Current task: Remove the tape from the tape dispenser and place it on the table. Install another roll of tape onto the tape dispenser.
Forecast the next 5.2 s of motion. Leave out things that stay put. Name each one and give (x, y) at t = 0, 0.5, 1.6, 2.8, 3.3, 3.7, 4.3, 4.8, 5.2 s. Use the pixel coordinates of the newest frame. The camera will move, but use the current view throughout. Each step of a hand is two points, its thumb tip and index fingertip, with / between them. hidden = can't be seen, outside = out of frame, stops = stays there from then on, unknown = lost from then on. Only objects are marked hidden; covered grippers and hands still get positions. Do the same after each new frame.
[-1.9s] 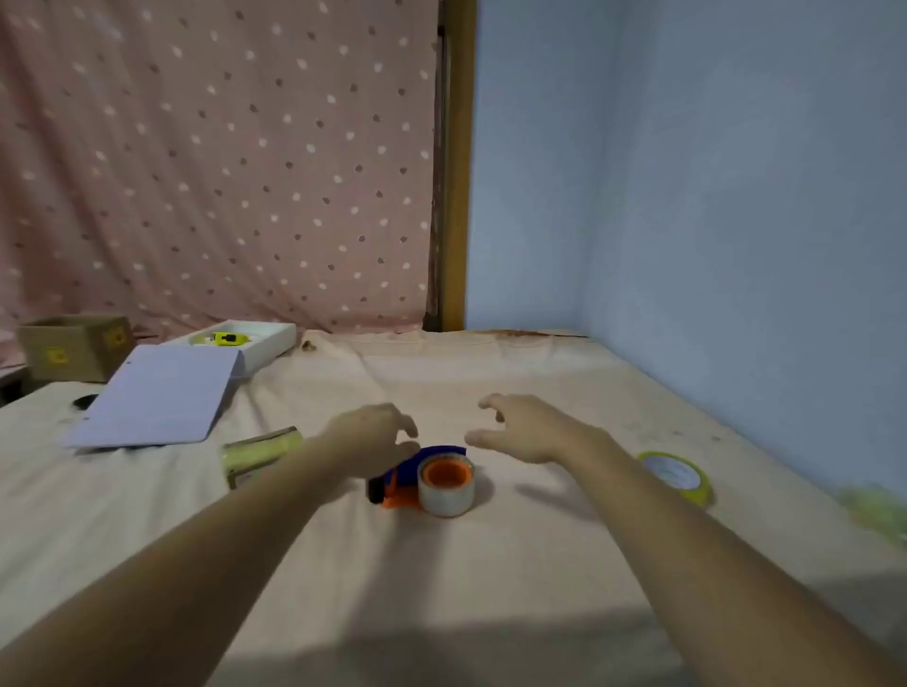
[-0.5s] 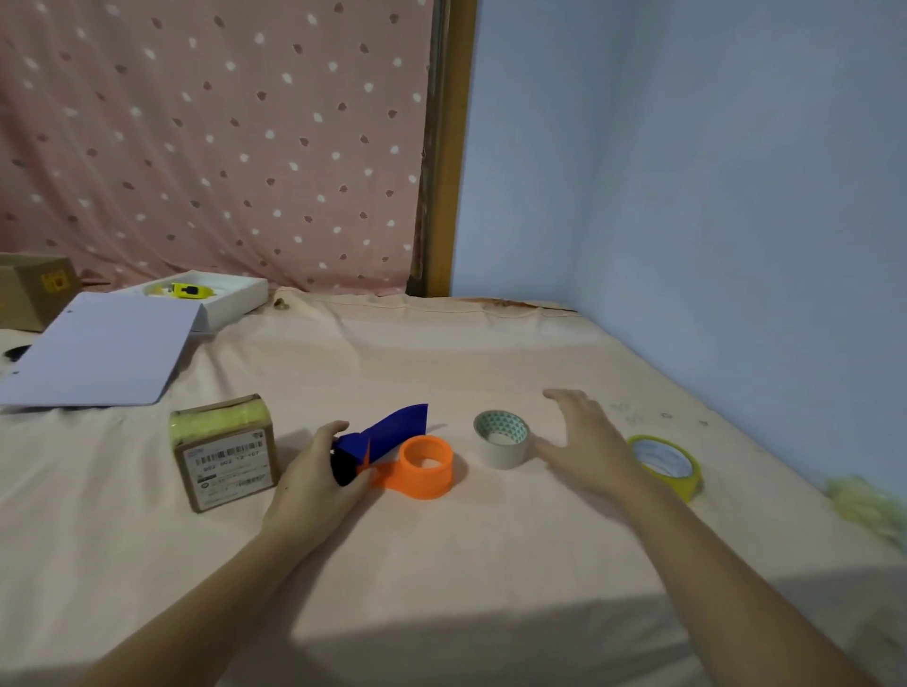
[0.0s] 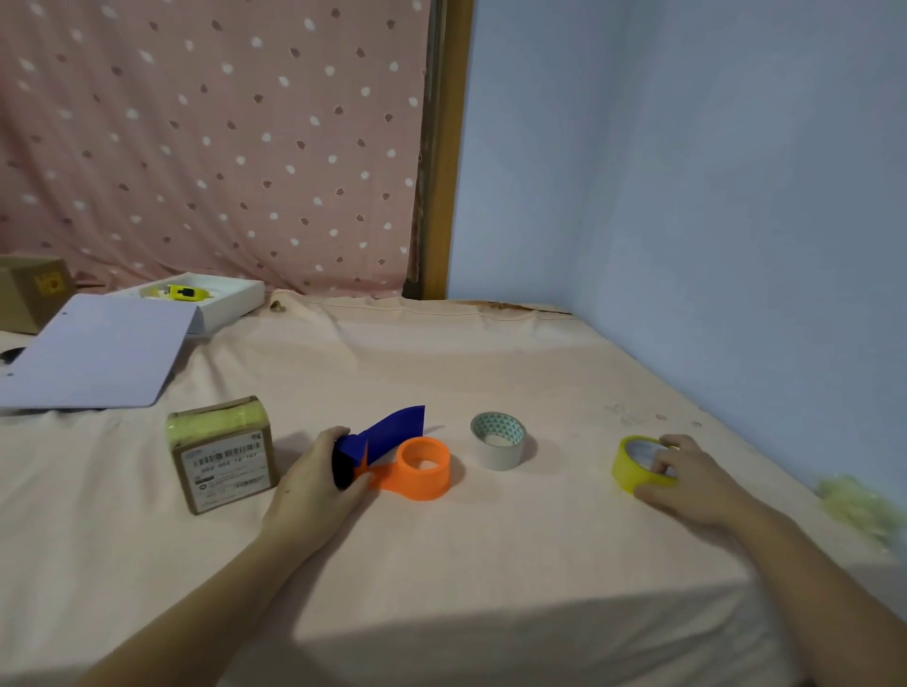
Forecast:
yellow tape roll: (645, 466) (481, 413) (398, 467) (431, 487) (427, 517) stops
blue and orange tape dispenser: (393, 455) (395, 456) (380, 447) (405, 461) (397, 467) (399, 473) stops
left hand: (373, 476)/(345, 431) (376, 473)/(339, 430) (414, 488)/(380, 489) (359, 476)/(360, 485) (374, 484)/(372, 489) (372, 488)/(371, 493) (370, 496)/(365, 485) (389, 488)/(364, 485) (382, 485)/(365, 484)
right hand: (639, 501)/(658, 491) (487, 452)/(507, 437) (403, 503)/(413, 435) (432, 521)/(445, 426) (390, 491)/(411, 487) (405, 489)/(414, 485) (415, 482)/(408, 486) (402, 481)/(409, 485) (400, 488)/(409, 485)

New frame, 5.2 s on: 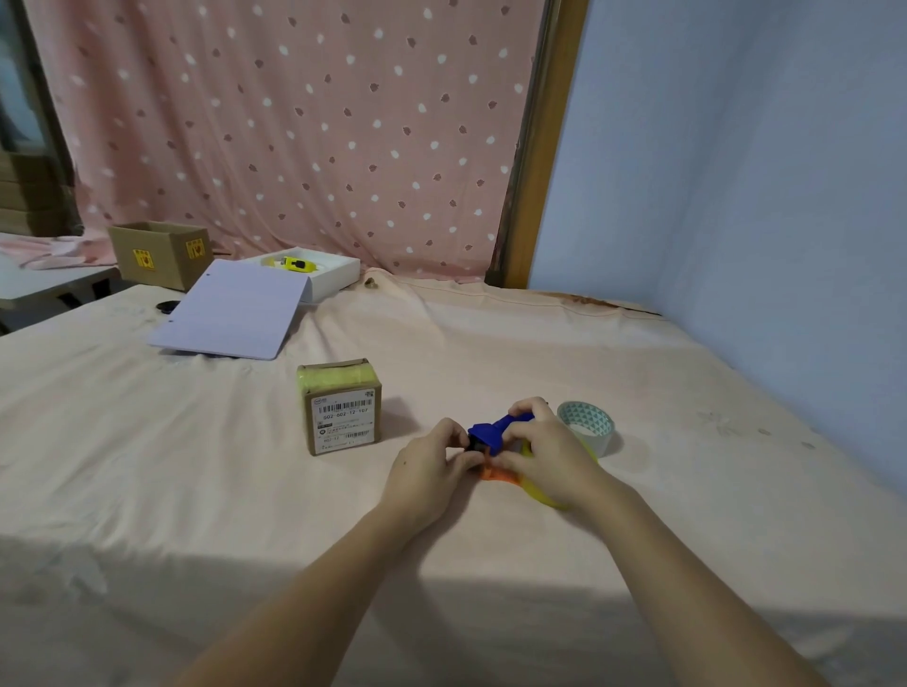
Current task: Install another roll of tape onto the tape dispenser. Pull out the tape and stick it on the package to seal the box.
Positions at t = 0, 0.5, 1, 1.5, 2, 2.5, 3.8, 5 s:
yellow tape roll: (539, 486) (538, 482) (536, 481) (534, 465) (542, 469) (565, 484) (561, 454) (432, 308)
blue and orange tape dispenser: (496, 445) (497, 444) (497, 443) (500, 445) (506, 451) (528, 460) (530, 412) (391, 305)
left hand: (477, 453)/(461, 450) (470, 447)/(461, 449) (475, 445)/(459, 452) (457, 449)/(452, 454) (459, 449)/(452, 458) (457, 446)/(448, 453) (451, 366)/(446, 387) (264, 386)/(243, 388)
right hand: (492, 459)/(500, 458) (504, 472)/(503, 460) (495, 460)/(509, 462) (510, 481)/(513, 397) (539, 511)/(524, 406) (568, 534)/(552, 442) (555, 451)/(556, 392) (390, 275)/(383, 273)

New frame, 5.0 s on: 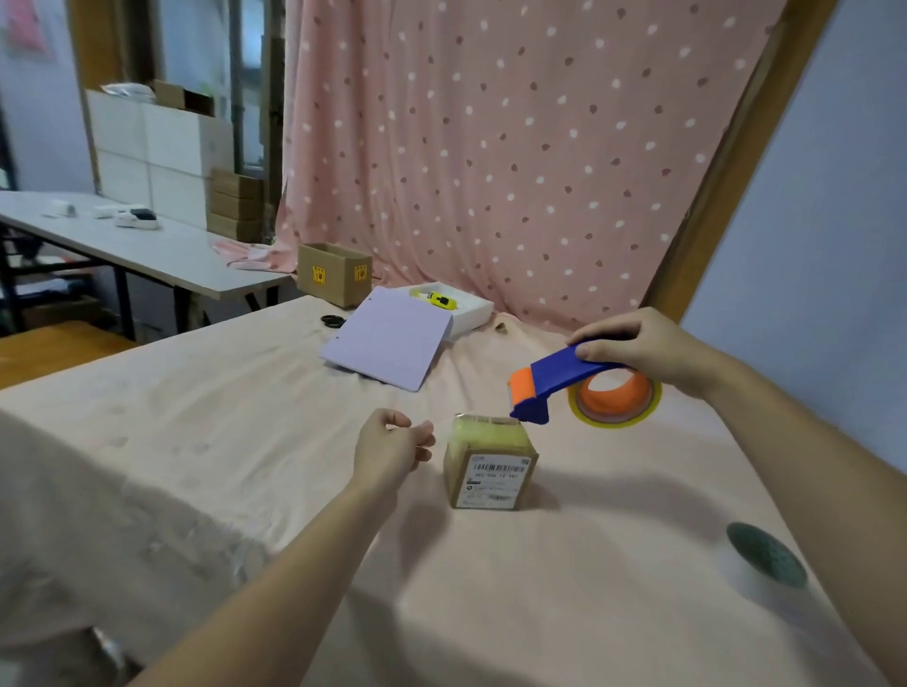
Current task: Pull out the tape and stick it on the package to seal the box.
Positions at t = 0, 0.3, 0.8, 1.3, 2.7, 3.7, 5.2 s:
yellow tape roll: (615, 391) (622, 377) (616, 378) (617, 394) (815, 566) (765, 596) (722, 576)
blue and orange tape dispenser: (570, 378) (576, 364) (571, 369) (574, 386) (755, 517) (702, 540) (665, 541)
small cardboard package with label: (489, 462) (489, 462) (489, 462) (498, 463) (587, 516) (606, 506) (596, 504)
left hand: (425, 427)/(408, 427) (430, 425)/(416, 427) (434, 428)/(432, 433) (476, 418)/(453, 394) (591, 510)/(581, 478) (605, 503)/(608, 467) (612, 517)/(595, 471)
right hand: (576, 348)/(567, 344) (583, 328)/(575, 330) (575, 334)/(567, 335) (574, 356)/(568, 353) (777, 491)/(753, 480) (709, 518)/(708, 511) (670, 508)/(669, 524)

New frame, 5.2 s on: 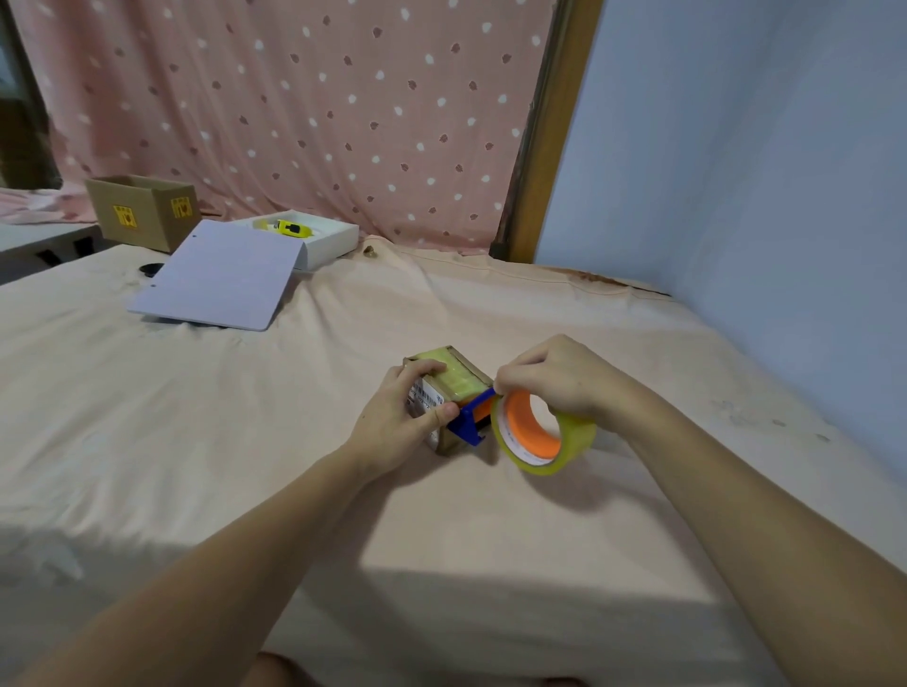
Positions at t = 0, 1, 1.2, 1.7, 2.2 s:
yellow tape roll: (541, 429) (552, 471) (553, 495) (574, 442) (561, 454)
blue and orange tape dispenser: (495, 412) (507, 447) (516, 453) (556, 401) (543, 410)
left hand: (454, 405)/(443, 367) (455, 404)/(445, 367) (455, 403)/(445, 364) (457, 432)/(435, 362) (464, 457)/(397, 353)
right hand: (494, 382)/(499, 397) (510, 426)/(504, 426) (524, 448)/(514, 434) (591, 397)/(570, 396) (587, 405)/(592, 431)

